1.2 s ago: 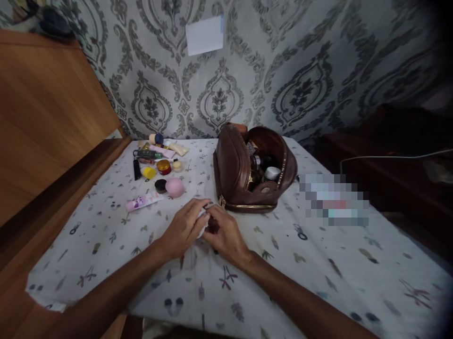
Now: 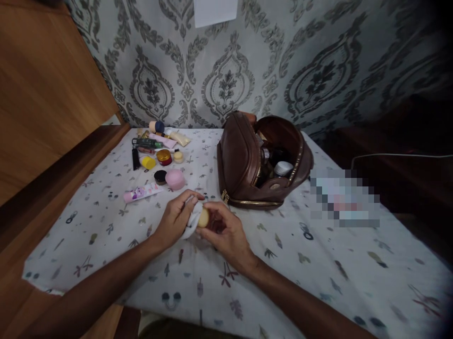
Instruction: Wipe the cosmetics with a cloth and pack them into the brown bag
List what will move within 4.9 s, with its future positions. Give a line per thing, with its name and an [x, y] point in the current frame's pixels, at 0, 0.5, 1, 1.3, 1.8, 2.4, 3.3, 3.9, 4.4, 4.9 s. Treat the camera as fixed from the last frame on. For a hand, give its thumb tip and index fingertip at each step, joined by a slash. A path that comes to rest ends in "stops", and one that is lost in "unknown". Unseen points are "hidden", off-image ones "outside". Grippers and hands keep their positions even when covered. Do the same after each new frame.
small cream jar with yellow lid: [202, 218] [201, 213] [246, 201] [315, 145] [278, 163] [272, 177] [273, 183] hidden hidden hidden
white wiping cloth: [193, 221] [185, 220] [211, 218] hidden hidden hidden hidden hidden hidden hidden
left hand: [197, 198]/[203, 201] [199, 196]/[203, 200] [217, 200]/[224, 199] [250, 204]/[290, 172] [243, 212]/[274, 202] [247, 205]/[264, 201] [253, 206]/[269, 203] [241, 203]/[257, 203] [241, 203]/[261, 203] [248, 195]/[261, 204]
right hand: [195, 226]/[198, 207] [197, 225]/[207, 207] [239, 211]/[251, 192] [308, 156]/[324, 130] [283, 165]/[280, 168] [275, 176]/[276, 179] [271, 177]/[271, 182] [273, 178]/[271, 183] [268, 182]/[262, 182] [270, 184]/[261, 184]

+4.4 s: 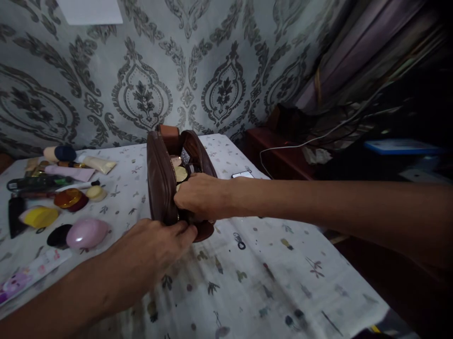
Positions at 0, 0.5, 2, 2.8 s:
left hand: [163, 249]/[187, 237] [165, 242]/[186, 240] [155, 251]/[186, 235] [150, 253]/[188, 238]
right hand: [189, 210]/[186, 210] [191, 213]/[185, 211] [194, 214]/[200, 217] [195, 226]/[207, 230]

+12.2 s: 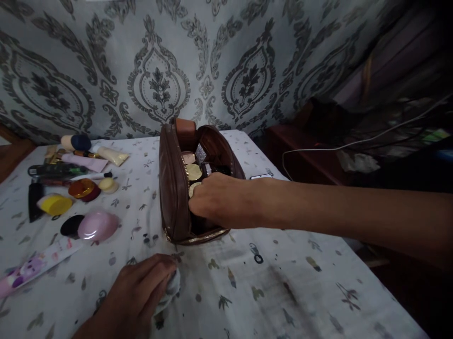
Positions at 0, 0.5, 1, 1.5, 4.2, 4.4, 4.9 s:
left hand: [165, 275]/[179, 268] [167, 275]/[181, 271] [167, 277]/[180, 272] [169, 275]/[181, 271] [161, 277]/[192, 246] [149, 304]/[179, 281] [106, 304]/[126, 290]

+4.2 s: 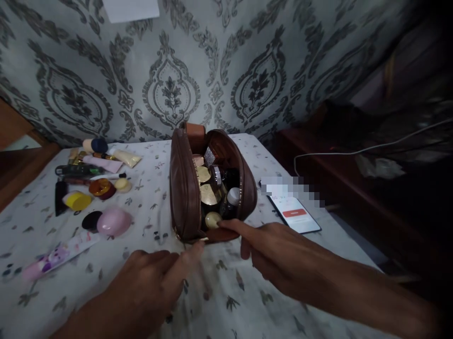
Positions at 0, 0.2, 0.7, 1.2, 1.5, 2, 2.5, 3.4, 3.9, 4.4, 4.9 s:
white wiping cloth: hidden hidden hidden hidden [90, 280] [97, 251] [97, 233] [87, 242] [18, 236] hidden hidden
round pink jar: [115, 222] [115, 222] [115, 222] [115, 222] [112, 221] [103, 233] [111, 230] [104, 236] [109, 226] stops
left hand: [173, 271]/[202, 243] [162, 295]/[189, 277] [122, 293]/[139, 282] [115, 277]/[123, 274] [92, 268]/[103, 257] [91, 253]/[92, 232] [89, 213]/[97, 210] [79, 220]/[87, 216] outside/[7, 209] [71, 141]/[67, 148] [93, 136]/[83, 139]

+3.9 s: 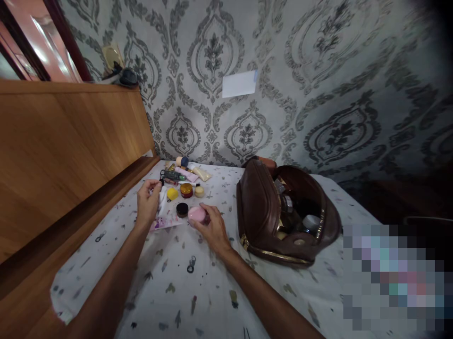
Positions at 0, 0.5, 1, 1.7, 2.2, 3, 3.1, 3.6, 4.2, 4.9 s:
white wiping cloth: [161, 200] hidden hidden hidden hidden [182, 226] [183, 223] [206, 213] [204, 246] [197, 232]
peach jar with navy lid: [182, 161] [182, 161] [183, 161] [204, 159] [220, 157] [215, 228] [215, 229] [203, 249] [212, 239] [207, 240]
left hand: [159, 183]/[161, 184] [178, 156]/[174, 159] [186, 155]/[179, 156] unknown
right hand: [193, 221]/[198, 206] [207, 209]/[205, 206] [209, 208]/[206, 205] [208, 208]/[204, 207] [208, 207]/[207, 206] [214, 233]/[215, 222] [212, 234]/[215, 223] [192, 260]/[202, 238] [224, 237]/[215, 233] [200, 250]/[206, 237]

